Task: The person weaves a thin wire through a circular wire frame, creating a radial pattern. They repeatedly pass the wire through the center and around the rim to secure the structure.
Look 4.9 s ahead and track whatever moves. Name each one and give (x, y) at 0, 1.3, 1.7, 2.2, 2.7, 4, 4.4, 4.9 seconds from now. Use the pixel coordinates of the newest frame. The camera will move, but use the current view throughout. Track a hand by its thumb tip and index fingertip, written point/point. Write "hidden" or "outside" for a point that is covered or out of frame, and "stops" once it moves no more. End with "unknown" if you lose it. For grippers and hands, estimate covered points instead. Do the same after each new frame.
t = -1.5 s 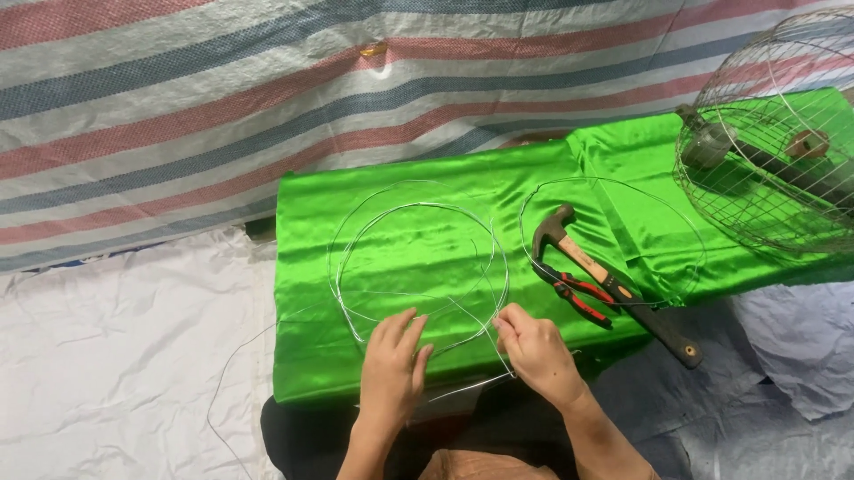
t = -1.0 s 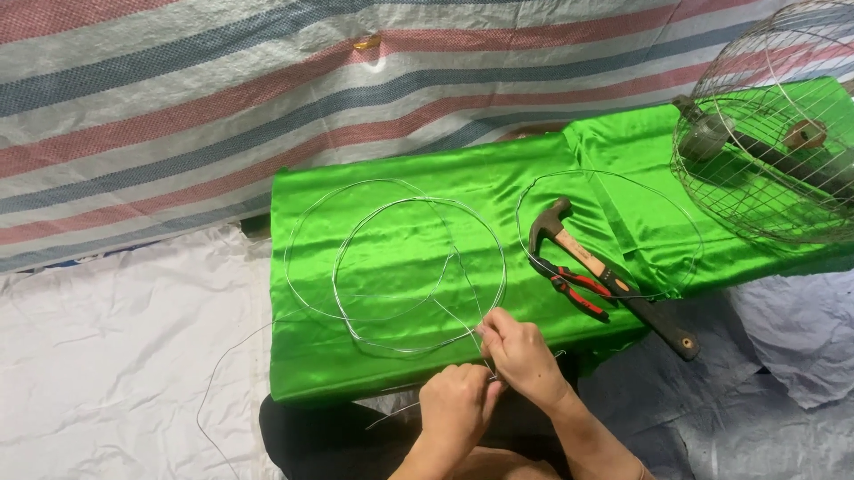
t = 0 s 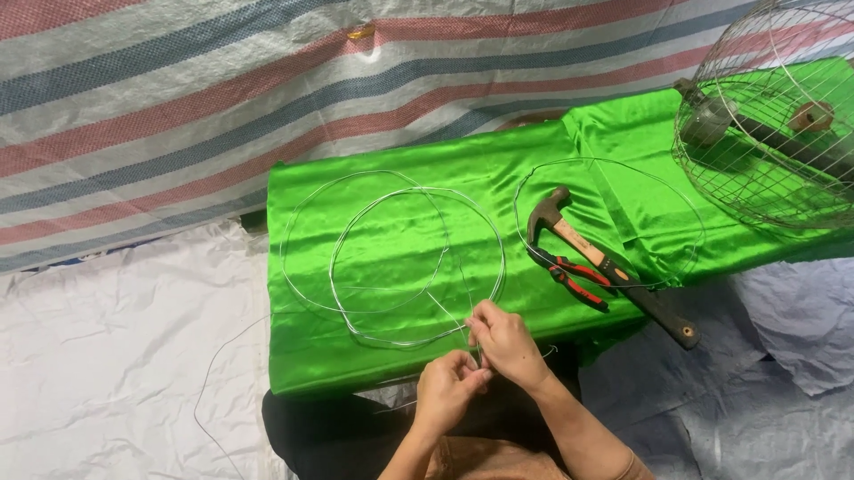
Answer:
long thin silver wire: (427, 291) (425, 289) (440, 288) (438, 283) (441, 292) (413, 278) (417, 275) (399, 277)
left hand: (486, 376)/(477, 381) (469, 384)/(465, 386) (470, 385)/(472, 391) (456, 368)/(463, 371) (477, 374)/(474, 369) (454, 334)/(464, 340) (470, 361)/(469, 338) (469, 365)/(465, 347)
right hand: (469, 326)/(473, 332) (457, 359)/(457, 339) (466, 377)/(488, 360) (471, 366)/(482, 389) (480, 388)/(483, 408) (497, 421)/(489, 390) (488, 374)/(483, 354) (399, 281)/(414, 280)

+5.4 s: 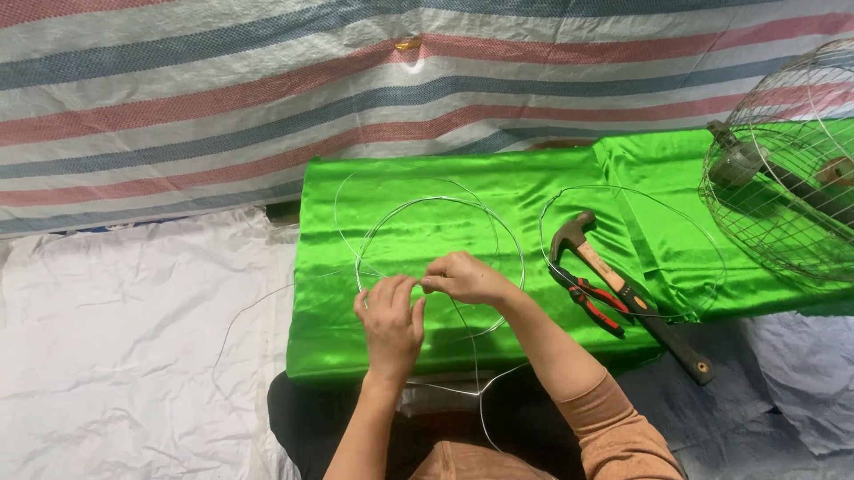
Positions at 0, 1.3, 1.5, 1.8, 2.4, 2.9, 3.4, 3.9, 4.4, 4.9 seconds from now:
long thin silver wire: (420, 283) (445, 306) (446, 304) (447, 310) (446, 314) (441, 318) (438, 317) (447, 309) (442, 298) (428, 300)
left hand: (425, 295)/(415, 277) (447, 328)/(448, 306) (452, 333)/(454, 311) (454, 339)/(459, 315) (452, 342)/(425, 326) (434, 314)/(436, 322) (423, 322)/(434, 294) (444, 314)/(446, 302) (435, 309)/(433, 283) (417, 290)/(429, 302)
right hand: (428, 283)/(428, 293) (453, 302)/(453, 300) (452, 295)/(453, 296) (455, 304)/(454, 303) (458, 318)/(451, 310) (451, 318)/(446, 314) (447, 336)/(443, 315) (444, 324)/(452, 306) (439, 315)/(440, 288) (434, 313)/(427, 288)

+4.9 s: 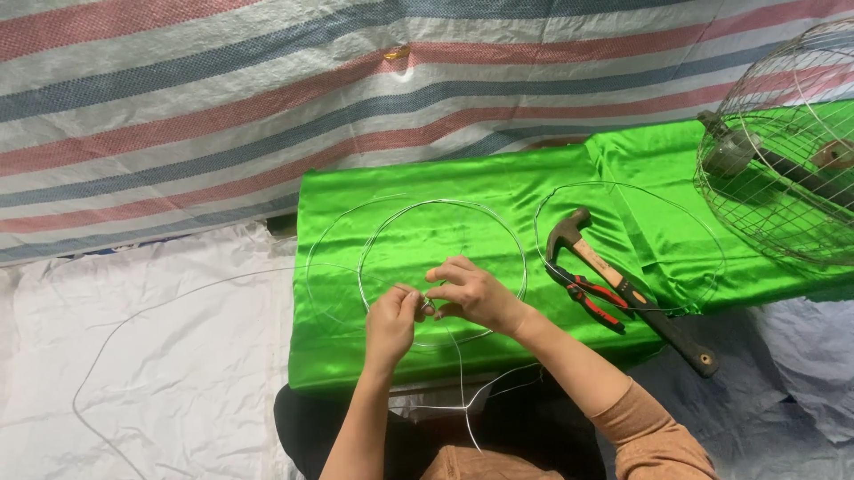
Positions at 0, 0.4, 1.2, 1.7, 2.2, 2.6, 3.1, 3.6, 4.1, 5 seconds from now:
long thin silver wire: (426, 304) (421, 310) (434, 310) (427, 299) (425, 307) (423, 305) (434, 289) (447, 297) stops
left hand: (415, 294)/(427, 305) (407, 299)/(421, 312) (431, 304)/(434, 294) (430, 292)/(430, 278) (423, 300)/(426, 281) (423, 300)/(416, 272) (446, 296)/(453, 288) (450, 311)/(460, 306) (450, 311)/(459, 307) (456, 310)/(456, 298)
right hand: (432, 316)/(424, 292) (434, 297)/(423, 290) (443, 335)/(434, 324) (426, 319)/(419, 314) (431, 322)/(421, 311) (445, 338)/(434, 323) (429, 280)/(419, 272) (456, 326)/(438, 289) (439, 320)/(449, 299) (441, 305)/(469, 250)

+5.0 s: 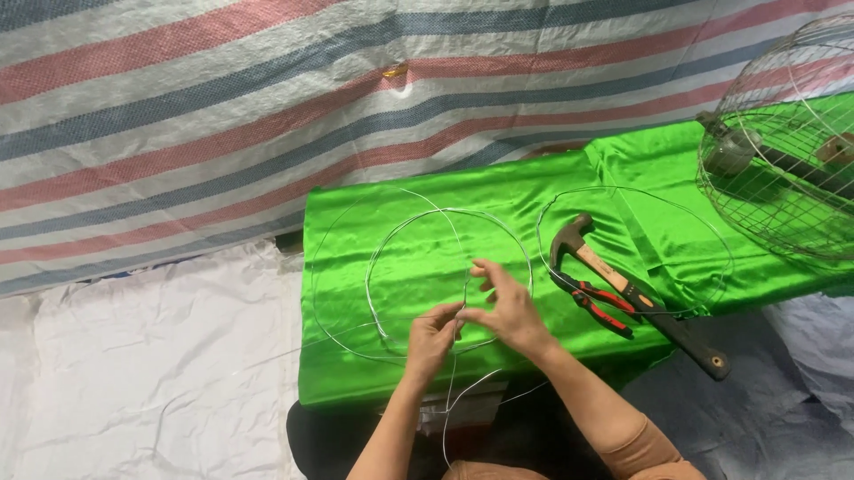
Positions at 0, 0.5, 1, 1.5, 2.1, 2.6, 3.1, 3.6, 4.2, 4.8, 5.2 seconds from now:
long thin silver wire: (459, 311) (457, 305) (466, 307) (450, 305) (451, 305) (448, 296) (449, 291) (450, 291) (447, 283) (460, 279) (460, 283)
left hand: (464, 319)/(464, 306) (470, 310)/(477, 306) (473, 313)/(480, 309) (449, 315)/(454, 306) (445, 306)/(457, 309) (441, 290)/(455, 295) (440, 286)/(452, 289) (446, 286)/(454, 286) (444, 274)/(454, 275) (382, 311)/(382, 291) (345, 425)/(288, 398)
right hand: (447, 314)/(475, 258) (454, 299)/(458, 284) (465, 301)/(484, 265) (456, 307)/(440, 292) (465, 311)/(443, 297) (468, 301)/(456, 297) (473, 288)/(469, 295) (463, 289)/(456, 279) (456, 363)/(438, 323) (459, 275)/(457, 281) (463, 282)/(460, 286)

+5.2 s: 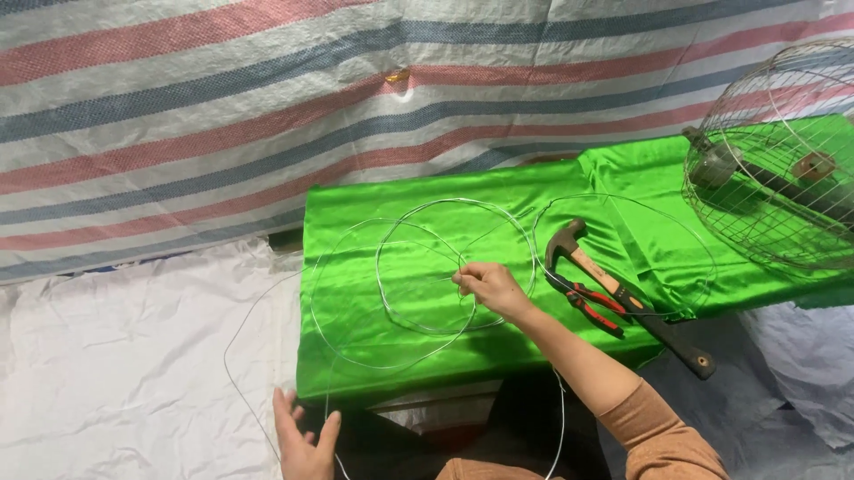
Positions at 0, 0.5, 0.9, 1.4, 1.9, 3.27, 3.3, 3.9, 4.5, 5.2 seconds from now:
long thin silver wire: (452, 280) (441, 294) (424, 286) (412, 293) (408, 315) (438, 334) (438, 334) (430, 334) (421, 340) (419, 346)
left hand: (337, 421)/(279, 395) (277, 408)/(296, 388) (269, 379)/(287, 361) (260, 320)/(270, 315) (297, 213)/(295, 223) (492, 348)/(500, 352) (495, 348)/(501, 352) (484, 362)/(492, 365) (470, 372)/(477, 382) (433, 361)/(441, 367)
right hand: (456, 278)/(453, 283) (477, 275)/(465, 269) (449, 264)/(440, 245) (454, 262)/(463, 236) (476, 316)/(471, 299) (503, 320)/(503, 303) (503, 320)/(503, 304) (489, 306)/(488, 298) (489, 316)/(487, 325) (486, 324)/(485, 346)

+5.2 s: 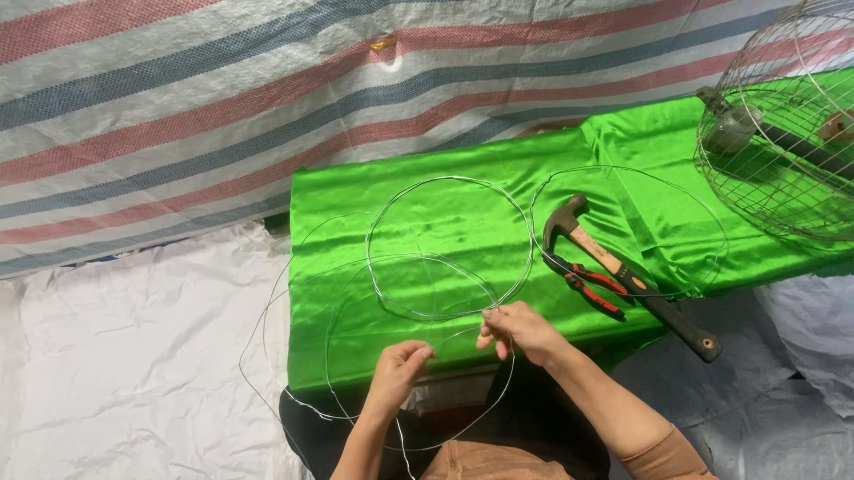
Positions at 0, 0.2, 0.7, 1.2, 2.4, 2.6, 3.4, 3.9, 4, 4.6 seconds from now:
long thin silver wire: (414, 336) (412, 334) (413, 325) (413, 313) (432, 285) (429, 284) (427, 297) (424, 295) (423, 291) (425, 278)
left hand: (428, 351)/(437, 357) (421, 344)/(427, 347) (422, 332)/(426, 336) (413, 310)/(418, 314) (451, 263)/(458, 259) (439, 267)/(449, 257) (436, 282)/(446, 269) (435, 285)/(444, 267) (434, 287)/(444, 266) (428, 298)/(430, 270)
right hand: (482, 313)/(482, 335) (485, 320)/(482, 340) (490, 314)/(492, 336) (493, 325)/(481, 339) (507, 301)/(492, 303) (502, 307)/(495, 297) (485, 329)/(484, 308) (487, 328)/(483, 309) (493, 323)/(488, 304) (528, 262)/(517, 252)

